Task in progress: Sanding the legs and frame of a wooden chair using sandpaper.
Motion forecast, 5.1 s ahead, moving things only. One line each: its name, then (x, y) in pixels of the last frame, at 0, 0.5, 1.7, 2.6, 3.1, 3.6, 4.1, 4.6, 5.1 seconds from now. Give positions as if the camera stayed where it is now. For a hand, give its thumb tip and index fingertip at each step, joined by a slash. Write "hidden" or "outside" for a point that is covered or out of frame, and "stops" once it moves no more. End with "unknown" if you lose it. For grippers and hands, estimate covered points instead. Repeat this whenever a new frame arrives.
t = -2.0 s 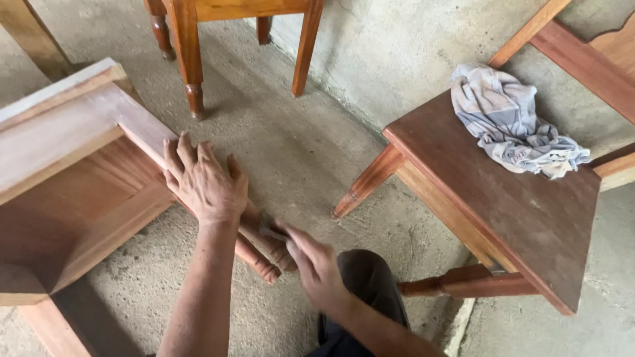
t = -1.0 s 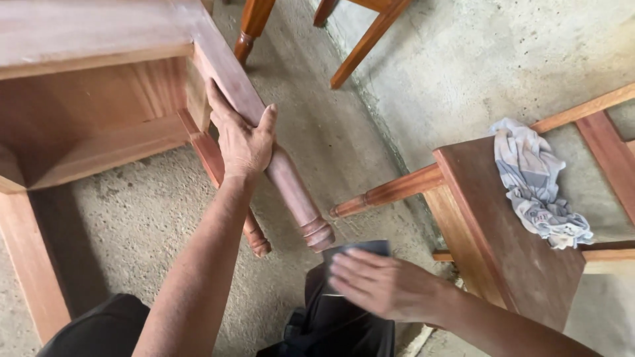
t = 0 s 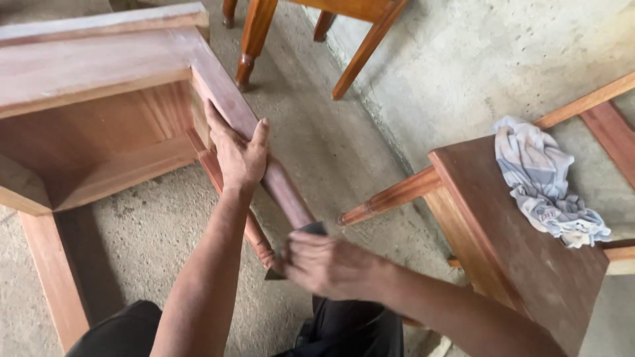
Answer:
dark grey sandpaper piece: (301, 246) (314, 259) (296, 224) (261, 171) (283, 255) (318, 202) (330, 240) (278, 204) (311, 220)
left hand: (267, 127)/(201, 104) (267, 123)/(199, 100) (255, 123)/(205, 112) (257, 124)/(206, 115) (196, 150)/(206, 153) (267, 208)/(296, 213) (194, 175)/(199, 175) outside outside
right hand: (301, 267)/(287, 260) (332, 263)/(322, 268) (306, 213)/(291, 199) (287, 186)/(272, 176) (295, 243)/(288, 247) (318, 206)/(320, 203) (314, 204)/(296, 215) (311, 183)/(292, 177) (305, 200)/(294, 207)

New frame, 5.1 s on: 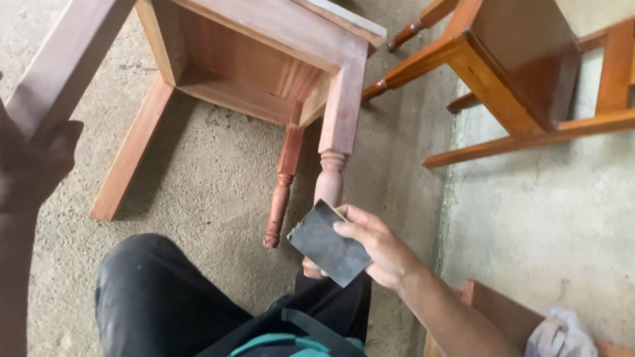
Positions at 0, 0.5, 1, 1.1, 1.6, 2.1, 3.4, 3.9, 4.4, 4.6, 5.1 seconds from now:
dark grey sandpaper piece: (328, 243) (323, 248) (301, 247) (301, 245) (276, 241) (292, 248) (290, 248) (329, 235) (320, 251) (271, 271) (282, 261)
unvarnished pale wooden chair: (253, 58) (241, 76) (243, 79) (241, 71) (219, 75) (213, 78) (215, 76) (215, 81) (229, 80) (221, 81) (224, 78)
left hand: (77, 138)/(15, 101) (308, 233)/(314, 237) (111, 136)/(8, 86) (93, 144)/outside (70, 139)/(13, 105) (71, 142)/(21, 119) (70, 141)/(16, 110) (75, 138)/(37, 114) (80, 136)/(55, 116) (71, 131)/(30, 112) (76, 137)/(35, 115)
right hand: (337, 226)/(325, 223) (328, 288)/(334, 226) (312, 267)/(303, 247) (314, 263)/(303, 245) (301, 254)/(291, 235) (308, 258)/(298, 245) (309, 264)/(296, 251) (335, 255)/(325, 245) (329, 272)/(314, 261) (296, 279)/(283, 265) (302, 277)/(286, 266)

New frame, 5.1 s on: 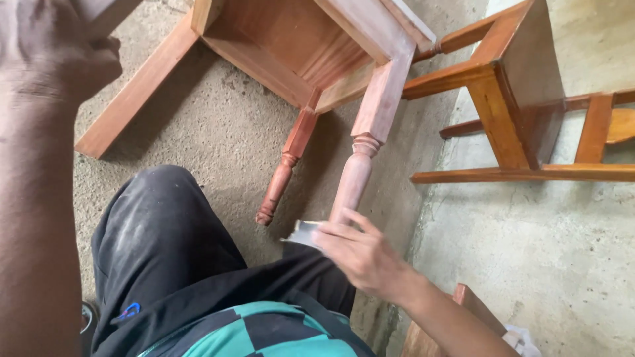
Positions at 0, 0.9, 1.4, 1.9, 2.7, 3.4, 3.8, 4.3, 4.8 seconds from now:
dark grey sandpaper piece: (306, 235) (309, 255) (334, 270) (335, 263) (342, 253) (329, 245) (349, 210) (356, 216) (335, 219)
unvarnished pale wooden chair: (293, 35) (312, 25) (317, 25) (315, 21) (315, 22) (316, 22) (316, 19) (310, 20) (310, 19)
left hand: (102, 52)/(64, 12) (110, 52)/(64, 7) (121, 43)/(73, 1) (121, 47)/(72, 6) (119, 44)/(73, 6) (120, 45)/outside (117, 41)/(74, 10) (117, 44)/(69, 6) (117, 46)/(69, 11)
right hand: (323, 255)/(309, 240) (331, 272)/(318, 254) (356, 291)/(344, 269) (345, 274)/(333, 260) (348, 278)/(339, 255) (331, 269)/(345, 247) (355, 218)/(351, 207) (356, 222)/(356, 213) (333, 220)/(345, 222)

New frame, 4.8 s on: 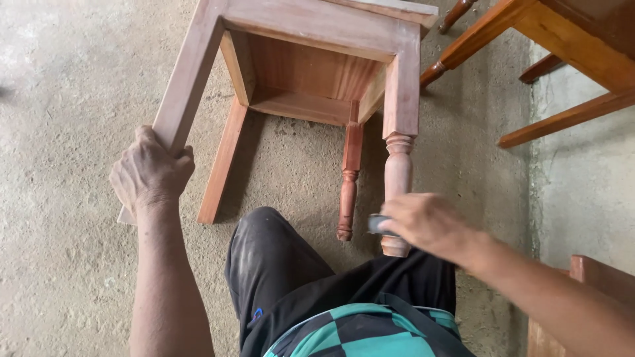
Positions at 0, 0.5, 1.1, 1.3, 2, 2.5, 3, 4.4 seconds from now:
dark grey sandpaper piece: (380, 224) (364, 218) (391, 226) (407, 219) (370, 231) (383, 229) (358, 222) (388, 242)
right hand: (377, 226)/(391, 224) (379, 218)/(382, 220) (397, 228)/(400, 220) (406, 227)/(410, 218) (369, 230)/(371, 225) (378, 227)/(387, 222) (364, 224)/(378, 223) (376, 238)/(387, 234)

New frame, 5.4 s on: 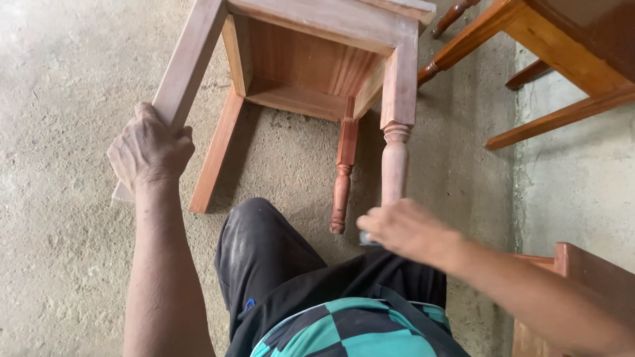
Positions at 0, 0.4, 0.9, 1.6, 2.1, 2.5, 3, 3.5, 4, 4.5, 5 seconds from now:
dark grey sandpaper piece: (368, 238) (401, 213) (411, 212) (424, 211) (442, 196) (438, 214) (403, 204) (396, 207) (389, 211) (382, 214) (382, 211)
unvarnished pale wooden chair: (304, 52) (302, 49) (304, 49) (302, 50) (318, 53) (317, 50) stops
left hand: (179, 134)/(153, 123) (179, 133)/(152, 123) (180, 133)/(154, 123) (182, 133)/(155, 124) (189, 133)/(156, 126) stops
right hand: (374, 228)/(376, 228) (393, 226)/(405, 221) (358, 224)/(359, 226) (420, 220)/(426, 209) (429, 202)/(445, 209) (432, 217)/(441, 220) (395, 211)/(405, 202) (375, 197)/(381, 197) (377, 207)/(379, 203) (389, 207)/(390, 185) (375, 214)/(374, 210)

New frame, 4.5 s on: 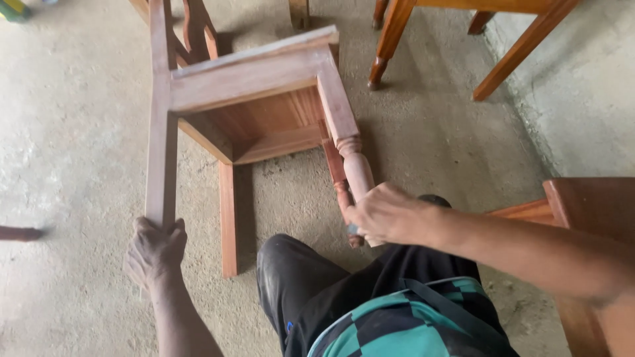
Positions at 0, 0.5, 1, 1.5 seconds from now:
right hand: (359, 219)/(351, 200) (351, 230)/(348, 227) (342, 236)/(345, 230) (355, 225)/(358, 215)

